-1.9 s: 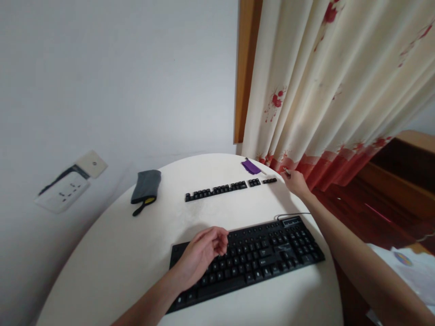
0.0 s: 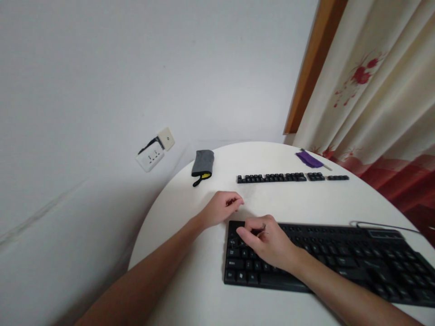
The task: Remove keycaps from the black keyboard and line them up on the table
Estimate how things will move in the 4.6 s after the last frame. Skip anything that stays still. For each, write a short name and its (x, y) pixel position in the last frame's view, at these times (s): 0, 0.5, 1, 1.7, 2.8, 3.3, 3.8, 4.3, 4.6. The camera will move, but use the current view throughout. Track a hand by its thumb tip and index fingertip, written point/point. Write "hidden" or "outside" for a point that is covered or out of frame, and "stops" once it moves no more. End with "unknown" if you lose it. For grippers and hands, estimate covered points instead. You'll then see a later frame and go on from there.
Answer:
wire keycap puller with black handle: (256, 231) (227, 229) (249, 231) (259, 204) (259, 205) (258, 208) stops
black keycap: hidden hidden hidden (246, 200) (236, 191) (241, 189) (240, 184) stops
left hand: (242, 201)/(243, 207) (242, 202)/(242, 207) (243, 201)/(244, 207) (247, 205)/(248, 198) (236, 191)/(237, 188) (239, 191)/(238, 189) (239, 187)/(239, 184) (238, 188)/(235, 186) (239, 188)/(236, 187)
right hand: (238, 230)/(255, 246) (219, 227)/(231, 241) (243, 216)/(242, 233) (261, 194)/(255, 207) (260, 193)/(254, 203) (261, 194)/(252, 205) (259, 196)/(253, 208) stops

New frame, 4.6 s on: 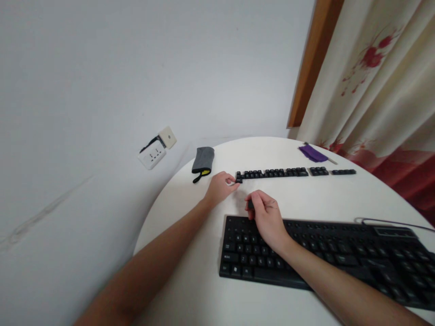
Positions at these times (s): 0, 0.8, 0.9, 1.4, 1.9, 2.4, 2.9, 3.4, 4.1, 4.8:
wire keycap puller with black handle: (251, 206) (251, 206) (250, 206) (250, 206) (250, 207) (253, 215) (247, 227) (249, 222) (265, 194) (262, 195)
left hand: (237, 184)/(235, 183) (237, 185)/(235, 183) (237, 185)/(235, 183) (239, 184)/(234, 186) (239, 185)/(234, 186) (236, 185)/(233, 187) (234, 182)/(232, 188) (233, 182)/(231, 188) (249, 187)/(252, 184) (251, 196)/(251, 190)
right hand: (252, 192)/(247, 205) (251, 192)/(246, 204) (251, 192)/(246, 205) (251, 192)/(246, 205) (251, 192)/(246, 205) (243, 204)/(246, 226) (225, 229)/(246, 243) (231, 218)/(245, 237) (272, 181)/(260, 190) (268, 183)/(257, 193)

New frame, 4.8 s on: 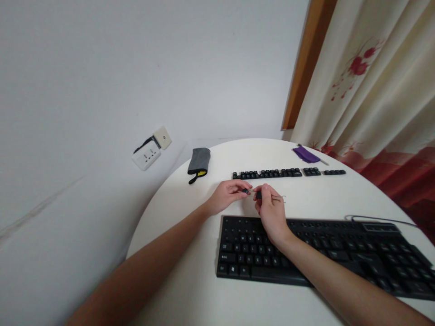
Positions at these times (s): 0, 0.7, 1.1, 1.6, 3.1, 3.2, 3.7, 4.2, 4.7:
wire keycap puller with black handle: (259, 195) (263, 187) (259, 196) (261, 192) (247, 180) (247, 180) (247, 180) (270, 185) (258, 203)
black keycap: (247, 191) (245, 191) (246, 193) (249, 191) (240, 182) stops
left hand: (248, 196)/(248, 191) (250, 197)/(248, 189) (252, 200)/(248, 192) (225, 172)/(235, 178) (221, 169)/(231, 178) (221, 169)/(231, 178) (222, 169)/(231, 179) (222, 170)/(231, 179) (226, 172)/(234, 181)
right hand: (265, 183)/(254, 193) (256, 186)/(251, 187) (250, 197)/(246, 195) (252, 193)/(251, 193) (245, 185)/(247, 187) (245, 185)/(247, 187) (245, 185)/(246, 187) (271, 170)/(259, 179) (254, 194)/(255, 204)

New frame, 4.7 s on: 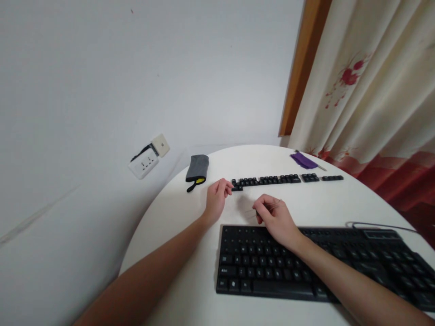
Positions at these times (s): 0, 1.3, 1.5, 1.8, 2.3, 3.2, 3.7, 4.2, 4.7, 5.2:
wire keycap puller with black handle: (258, 211) (256, 235) (251, 246) (252, 235) (250, 242) stops
right hand: (254, 202)/(255, 212) (238, 246)/(256, 251) (232, 263)/(254, 257) (234, 241)/(253, 253) (235, 254)/(243, 253) (341, 172)/(337, 174) (344, 177)/(340, 175) (341, 177)/(337, 174) (341, 178)/(338, 173) (315, 183)/(307, 180)

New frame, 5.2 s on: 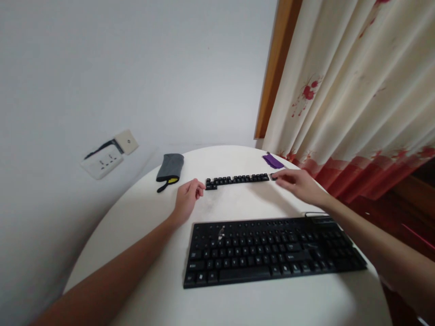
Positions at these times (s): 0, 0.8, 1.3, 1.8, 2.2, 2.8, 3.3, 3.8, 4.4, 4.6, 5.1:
wire keycap puller with black handle: (222, 235) (221, 235) (229, 237) (240, 217) (241, 212) (244, 212) (242, 196) (230, 194) (229, 192) (230, 191) (226, 186)
black keycap: hidden hidden hidden (218, 215) (222, 209) (219, 200) (218, 194) (221, 193) (223, 192) (222, 192) (219, 188)
left hand: (199, 181)/(205, 189) (200, 183)/(206, 192) (211, 193)/(215, 204) (220, 206)/(225, 209) (224, 213)/(227, 208) (219, 202)/(220, 195) (219, 197)/(220, 192) (210, 186)/(212, 182) (195, 180)/(201, 179) stops
right hand: (277, 182)/(273, 179) (214, 245)/(219, 243) (225, 247)/(225, 244) (231, 217)/(231, 219) (232, 210)/(236, 212) (234, 208)/(237, 212) (235, 196)/(230, 194) (225, 197)/(225, 197) (225, 195)/(227, 198) (225, 195)/(230, 197) (224, 192)/(226, 194)

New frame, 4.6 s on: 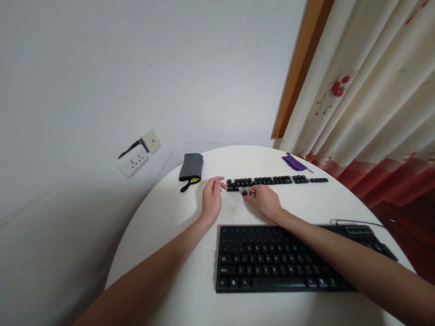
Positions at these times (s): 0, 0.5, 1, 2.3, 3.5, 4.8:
wire keycap puller with black handle: (251, 192) (247, 187) (246, 189) (265, 227) (263, 230) (263, 244)
left hand: (219, 182)/(224, 180) (220, 183)/(223, 180) (220, 186)/(224, 181) (220, 187)/(224, 185) (222, 191)/(227, 180) (249, 235)/(252, 238)
right hand: (247, 197)/(252, 199) (245, 193)/(248, 195) (245, 192)/(247, 195) (266, 214)/(258, 224) (262, 216)/(257, 227) (248, 246)/(257, 256)

